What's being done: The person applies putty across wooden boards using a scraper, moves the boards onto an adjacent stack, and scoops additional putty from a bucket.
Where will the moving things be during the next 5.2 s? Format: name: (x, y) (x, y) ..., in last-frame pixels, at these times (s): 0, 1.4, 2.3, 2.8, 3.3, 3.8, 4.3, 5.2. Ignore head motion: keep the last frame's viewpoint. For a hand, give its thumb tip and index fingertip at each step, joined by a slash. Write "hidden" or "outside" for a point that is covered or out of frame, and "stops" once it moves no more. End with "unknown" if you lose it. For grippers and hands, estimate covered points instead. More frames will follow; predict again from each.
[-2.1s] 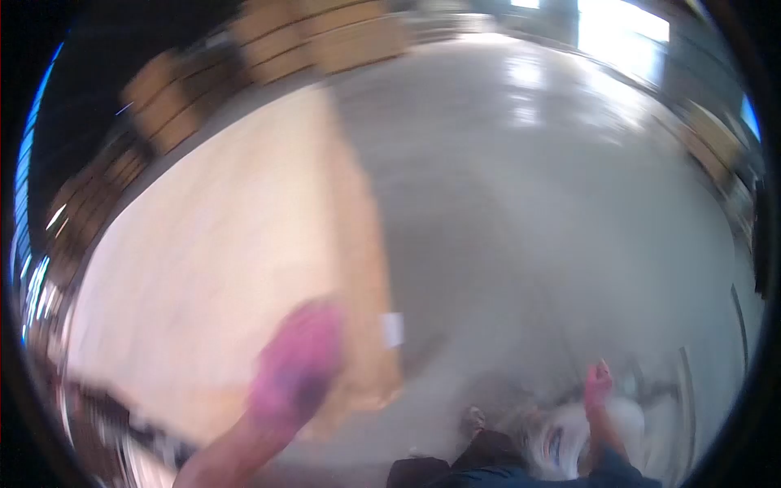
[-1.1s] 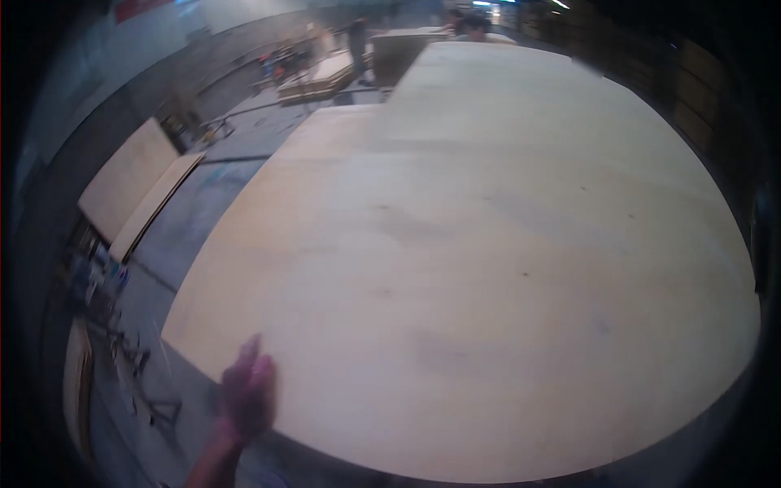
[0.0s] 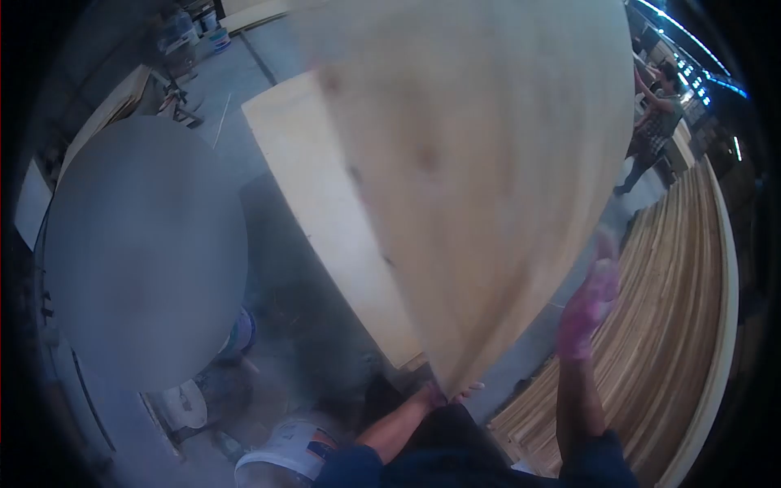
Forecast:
large pale plywood board: (476, 146) (502, 165) outside stops
putty scraper: hidden hidden (308, 487) (301, 458) (319, 467) outside (324, 478) hidden
left hand: (466, 380)/(464, 381) (343, 298)/(348, 290) (371, 472)/(388, 471) outside outside stops
right hand: (602, 267)/(608, 238) (464, 349)/(468, 355) outside/(305, 483) (305, 460)/(298, 455) (326, 469)/(326, 463) outside (319, 483)/(323, 478) unknown

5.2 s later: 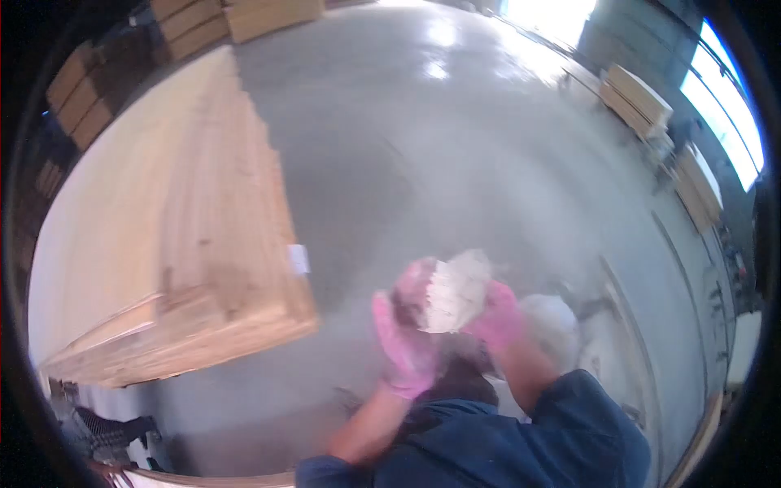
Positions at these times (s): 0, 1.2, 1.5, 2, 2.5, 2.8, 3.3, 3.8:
putty scraper: (458, 293) (44, 197) (73, 166) (77, 193) (59, 272) (52, 276) (38, 312) (72, 195)
left hand: (379, 298)/(412, 264) (50, 315)/(46, 310) (46, 310)/(43, 308) (47, 307)/(43, 304) (44, 322)/(42, 318) (41, 320)/(41, 317) (40, 325)/(36, 311) (33, 303)/(34, 301)
right hand: (458, 293)/(446, 274) (39, 189)/(42, 190) (68, 160)/(71, 158) (73, 193)/(78, 184) (55, 269)/(59, 263) (49, 275)/(53, 268) (33, 303)/(37, 300) (68, 185)/(71, 183)

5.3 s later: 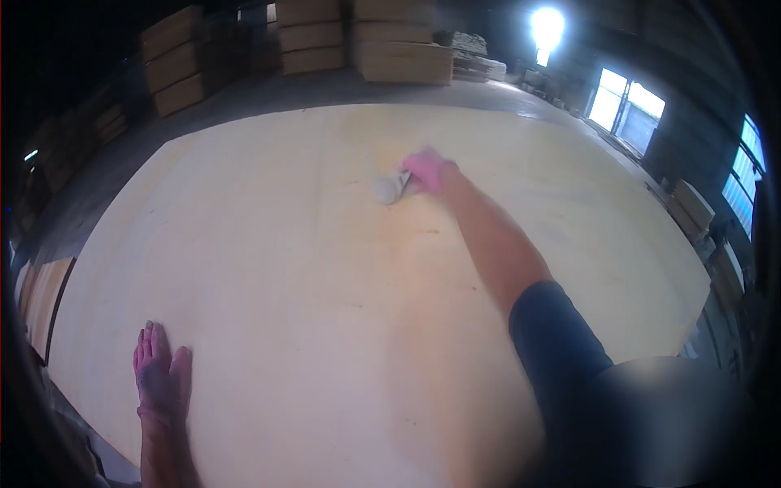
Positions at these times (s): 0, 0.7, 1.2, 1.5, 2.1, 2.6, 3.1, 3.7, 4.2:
putty scraper: (394, 185) (394, 339) (363, 422) (314, 479) (284, 237) (257, 299) (73, 346) (124, 255) (66, 288)
left hand: (179, 355)/(154, 329) (145, 343)/(132, 316) (111, 339)/(103, 320) (115, 351)/(106, 324) (90, 395)/(81, 370) (99, 428)/(82, 398) (73, 413)/(62, 388) (54, 374)/(46, 355) unknown
right hand: (393, 171)/(393, 171) (428, 338)/(420, 318) (377, 432)/(381, 406) outside/(322, 480) (277, 219)/(285, 216) (251, 291)/(263, 292) (63, 333)/(67, 325) (116, 251)/(127, 238) (61, 279)/(67, 279)

